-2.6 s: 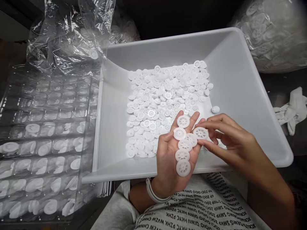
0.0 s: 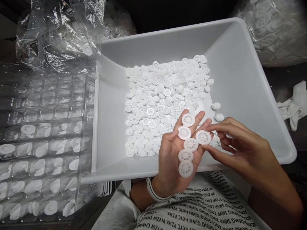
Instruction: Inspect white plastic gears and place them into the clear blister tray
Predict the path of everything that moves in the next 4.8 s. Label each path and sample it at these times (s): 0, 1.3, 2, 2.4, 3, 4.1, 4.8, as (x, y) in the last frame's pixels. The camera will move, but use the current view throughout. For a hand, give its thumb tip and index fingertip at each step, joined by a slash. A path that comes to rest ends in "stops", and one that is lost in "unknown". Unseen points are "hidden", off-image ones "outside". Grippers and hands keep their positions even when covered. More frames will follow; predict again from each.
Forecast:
left hand: (178, 127)/(185, 110) (180, 127)/(191, 108) (179, 126)/(191, 109) (176, 126)/(185, 109) (176, 126)/(181, 109) (185, 129)/(195, 110) (190, 138)/(195, 111)
right hand: (206, 148)/(204, 131) (201, 154)/(204, 151) (205, 150)/(210, 148) (206, 152)/(208, 151) (205, 180)/(204, 166) (198, 168)/(186, 151) (199, 170)/(185, 152)

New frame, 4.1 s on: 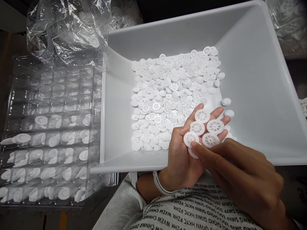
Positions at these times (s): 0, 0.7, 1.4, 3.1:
left hand: (195, 122)/(205, 103) (200, 132)/(205, 104) (204, 144)/(206, 104) (192, 126)/(202, 102)
right hand: (207, 163)/(196, 145) (208, 165)/(195, 146) (209, 168)/(203, 153) unknown

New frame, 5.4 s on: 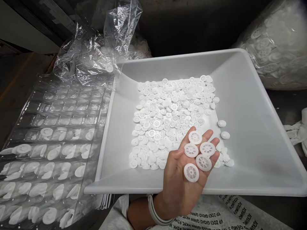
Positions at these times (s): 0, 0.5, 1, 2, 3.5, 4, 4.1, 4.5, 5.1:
first handful of white plastic gears: (198, 155) (198, 155) (223, 150) (217, 158) hidden (32, 137) stops
left hand: (184, 146)/(193, 129) (183, 145)/(193, 129) (260, 200)/(254, 155) (192, 144)/(201, 130) unknown

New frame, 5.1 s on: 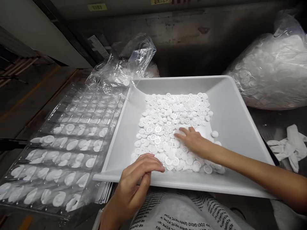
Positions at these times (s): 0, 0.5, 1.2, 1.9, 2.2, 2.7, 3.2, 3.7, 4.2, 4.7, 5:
second handful of white plastic gears: hidden (194, 167) (181, 154) (185, 156) (189, 156) (188, 153) (189, 153) (187, 154) (190, 154) stops
left hand: (148, 174)/(163, 172) (156, 172)/(168, 172) (175, 140)/(186, 129) (178, 140)/(187, 130) (180, 141)/(191, 130) (186, 147)/(188, 131) (180, 144)/(187, 132) (181, 144)/(189, 131) (182, 144)/(190, 132) (181, 143)/(188, 130) (181, 143)/(188, 130)
right hand: (183, 147)/(176, 136) (189, 170)/(189, 175) (175, 158)/(169, 146) (184, 150)/(183, 149) (190, 139)/(191, 140) (194, 154)/(195, 151) (200, 147)/(199, 140) (195, 162)/(191, 151) (202, 148)/(202, 145) (199, 169)/(199, 154) (200, 170)/(197, 159)

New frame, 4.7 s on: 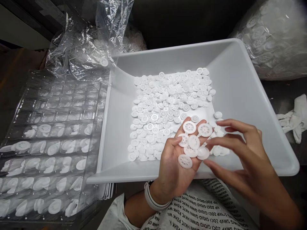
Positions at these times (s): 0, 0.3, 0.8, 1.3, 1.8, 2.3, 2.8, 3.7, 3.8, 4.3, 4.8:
left hand: (183, 134)/(189, 116) (183, 133)/(190, 116) (180, 133)/(187, 116) (183, 135)/(189, 118) (192, 136)/(189, 115) (193, 138)/(189, 116) (192, 140)/(190, 117) (187, 138)/(190, 117) (184, 136)/(189, 117) (179, 132)/(193, 117) (177, 131)/(191, 116)
right hand: (207, 160)/(206, 144) (207, 160)/(204, 150) (211, 145)/(212, 144) (216, 144)/(218, 139) (209, 155)/(209, 141) (208, 158)/(215, 140) (211, 158)/(219, 137) (217, 160)/(222, 148) (213, 163)/(210, 152) (208, 160)/(201, 145) (218, 168)/(211, 154)

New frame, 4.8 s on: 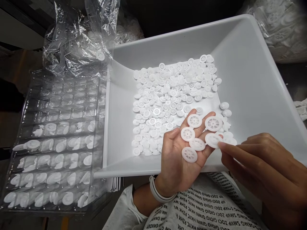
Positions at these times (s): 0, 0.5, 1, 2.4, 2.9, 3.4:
left hand: (180, 124)/(195, 107) (182, 125)/(195, 108) (184, 127)/(194, 109) (190, 129)/(196, 109) stops
right hand: (225, 161)/(218, 146) (215, 164)/(210, 151) (218, 167)/(203, 161) (206, 167)/(197, 158) (204, 162)/(194, 160) (207, 167)/(197, 163)

